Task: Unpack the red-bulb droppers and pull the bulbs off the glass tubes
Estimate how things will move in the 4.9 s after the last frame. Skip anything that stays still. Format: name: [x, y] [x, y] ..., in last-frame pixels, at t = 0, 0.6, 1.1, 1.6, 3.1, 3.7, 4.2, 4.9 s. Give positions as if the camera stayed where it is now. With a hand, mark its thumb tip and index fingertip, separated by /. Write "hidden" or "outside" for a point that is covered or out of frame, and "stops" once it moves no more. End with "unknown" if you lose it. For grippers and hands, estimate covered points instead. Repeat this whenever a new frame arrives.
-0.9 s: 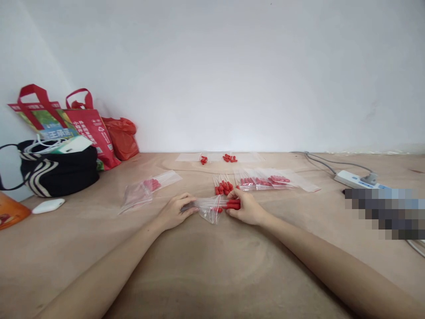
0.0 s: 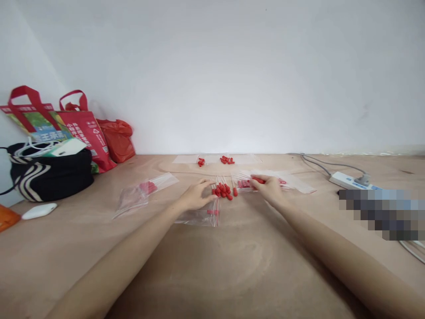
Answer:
clear zip bag: [199, 215] [199, 215] [197, 216] [196, 214] [293, 173] [309, 167] [302, 183] [302, 183]
clear zip bag: [158, 183] [158, 183] [158, 183] [158, 183] [160, 182] [177, 187] [187, 198] [191, 206]
bunch of red-bulb droppers: [252, 178] [215, 187] [209, 188] [209, 188] hidden hidden hidden hidden
red-bulb dropper: [209, 213] [209, 213] [200, 210] [233, 195] hidden hidden hidden hidden
bunch of red-bulb droppers: [153, 186] [153, 186] [153, 186] [153, 186] hidden hidden [184, 202] [189, 209]
left hand: [216, 197]/[216, 183] [218, 195]/[217, 183] [198, 211]/[203, 199] [200, 222]/[206, 205] [160, 188]/[160, 191] [181, 192]/[180, 191] [186, 209]/[189, 198] [193, 222]/[193, 206]
right hand: [250, 181]/[249, 178] [223, 183]/[225, 184] [213, 214]/[213, 209] [236, 198]/[236, 199] [305, 178]/[304, 174] [319, 175]/[319, 168] [288, 182]/[292, 177] [205, 212]/[202, 215]

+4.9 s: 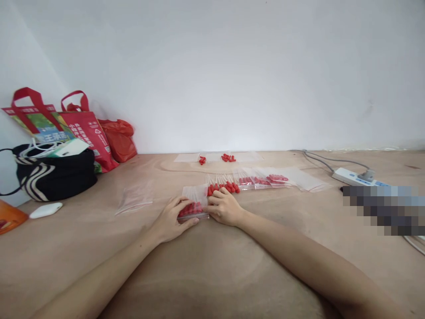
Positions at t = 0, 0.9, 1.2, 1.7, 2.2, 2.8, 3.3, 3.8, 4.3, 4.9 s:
clear zip bag: [193, 203] [195, 197] [195, 197] [196, 196] [197, 195] [200, 195] [198, 196] [200, 197] [200, 199] [201, 201]
bunch of red-bulb droppers: [191, 206] [195, 202] [196, 201] [198, 201] [199, 200] [207, 203] [206, 201] [206, 202] [207, 205] [207, 209]
left hand: [196, 220]/[195, 203] [195, 211]/[196, 216] [196, 212]/[194, 218] [196, 210]/[195, 218] [195, 207]/[193, 216] [212, 211]/[212, 212] [211, 211]/[211, 215] [213, 211]/[209, 213] [210, 212]/[211, 215] [202, 203]/[202, 205]
right hand: [208, 210]/[205, 212] [203, 212]/[203, 212] [203, 211]/[205, 212] [208, 210]/[210, 213] [208, 211]/[207, 210] [217, 207]/[218, 208] [217, 208]/[218, 209] [215, 210]/[215, 211] [215, 209]/[215, 211] [215, 214]/[214, 216]

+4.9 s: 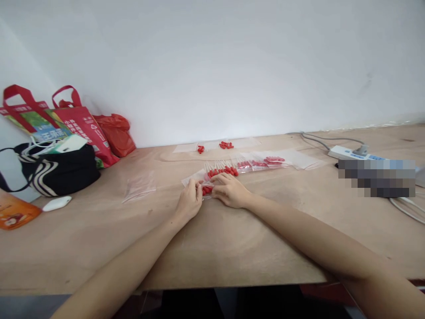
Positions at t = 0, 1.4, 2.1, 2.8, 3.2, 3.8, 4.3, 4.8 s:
clear zip bag: [199, 183] [206, 191] [205, 190] [207, 191] [210, 195] [212, 194] hidden hidden
bunch of red-bulb droppers: [205, 188] [219, 186] [260, 155] hidden hidden hidden hidden hidden
small bunch of red-bulb droppers: hidden hidden [210, 190] [210, 190] [220, 194] [245, 170] [213, 165] [221, 170]
left hand: [201, 186]/[201, 188] [205, 196]/[211, 186] [205, 196]/[210, 187] [206, 200]/[211, 188] [214, 206]/[218, 190] [214, 209]/[221, 194] unknown
right hand: [214, 196]/[213, 197] [220, 195]/[221, 189] [258, 156]/[261, 155] [227, 184]/[226, 184] [222, 200]/[223, 194] [251, 166]/[249, 162] [212, 166]/[207, 165] [218, 172]/[227, 175]

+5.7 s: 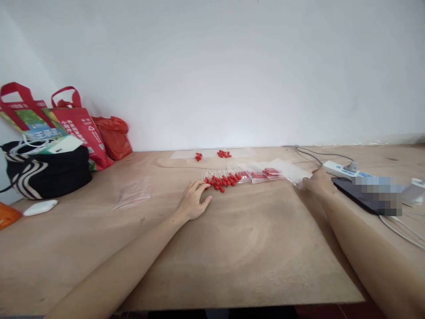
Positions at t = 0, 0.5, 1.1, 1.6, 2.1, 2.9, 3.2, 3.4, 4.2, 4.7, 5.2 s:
clear zip bag: [267, 169] [268, 170] [231, 193] [231, 192] [232, 191] [231, 192] [231, 192] [232, 192] [234, 191] [234, 192] [252, 182]
bunch of red-bulb droppers: hidden [270, 171] [233, 197] [233, 196] [232, 195] [231, 195] [232, 196] [232, 196] [232, 195] [233, 196] [253, 185]
left hand: [210, 197]/[211, 188] [210, 197]/[211, 189] [213, 208]/[215, 187] [229, 216]/[231, 208] [229, 207]/[229, 210] [229, 206]/[229, 210] [229, 207]/[229, 210] [230, 209]/[231, 208] [229, 208]/[229, 209] [231, 209]/[231, 210] [228, 211]/[232, 191]
right hand: [306, 178]/[315, 172] [275, 170]/[276, 171] [243, 206]/[237, 208] [241, 212]/[238, 206] [237, 208]/[238, 211] [237, 205]/[241, 212] [242, 209]/[242, 215] [242, 210]/[240, 216] [232, 210]/[231, 211] [236, 203]/[237, 210] [264, 181]/[262, 179]

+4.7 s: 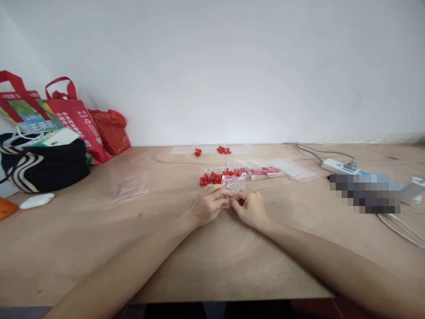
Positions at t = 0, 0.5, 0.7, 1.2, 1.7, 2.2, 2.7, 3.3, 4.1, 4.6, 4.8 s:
clear zip bag: [233, 189] [252, 178] [256, 177] [226, 211] [226, 207] [222, 206] [224, 207] [225, 206] [222, 204] [211, 205] [211, 205]
bunch of red-bulb droppers: [232, 192] [252, 182] [258, 179] [226, 211] [226, 206] [224, 205] [224, 202] [232, 199] [242, 194] [242, 163] [209, 164]
left hand: [229, 205]/[229, 206] [226, 208]/[230, 187] [224, 204]/[226, 180] [211, 218]/[222, 211] [214, 210]/[219, 197] [214, 207]/[218, 198] [214, 206]/[219, 201] [215, 209]/[218, 199] [211, 206]/[213, 198] [201, 187]/[194, 172] [202, 188]/[189, 166]
right hand: [234, 199]/[235, 207] [264, 178]/[262, 176] [276, 172]/[274, 170] [237, 200]/[239, 197] [232, 206]/[232, 202] [231, 217]/[227, 199] [231, 212]/[227, 201] [237, 207]/[233, 203] [248, 199]/[244, 193] [244, 165]/[245, 163] [210, 167]/[207, 165]

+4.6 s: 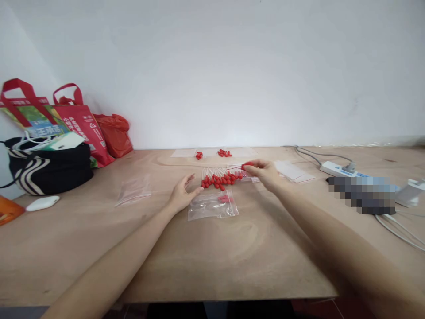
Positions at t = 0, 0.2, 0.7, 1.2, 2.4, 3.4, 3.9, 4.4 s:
bunch of red-bulb droppers: [243, 166] [211, 167] [197, 180] stops
small bunch of red-bulb droppers: [221, 199] [221, 199] [221, 199] [221, 199] [230, 200] [257, 198] [229, 164] [218, 176]
left hand: [203, 189]/[196, 174] [203, 190]/[191, 169] [203, 188]/[199, 176] [197, 191]/[196, 178] [216, 219]/[219, 195] unknown
right hand: [245, 168]/[245, 166] [211, 169]/[209, 168] [211, 177]/[211, 175] [234, 200]/[231, 199] [230, 207]/[231, 201] [256, 203]/[254, 199] [228, 166]/[226, 161] [214, 180]/[213, 171]

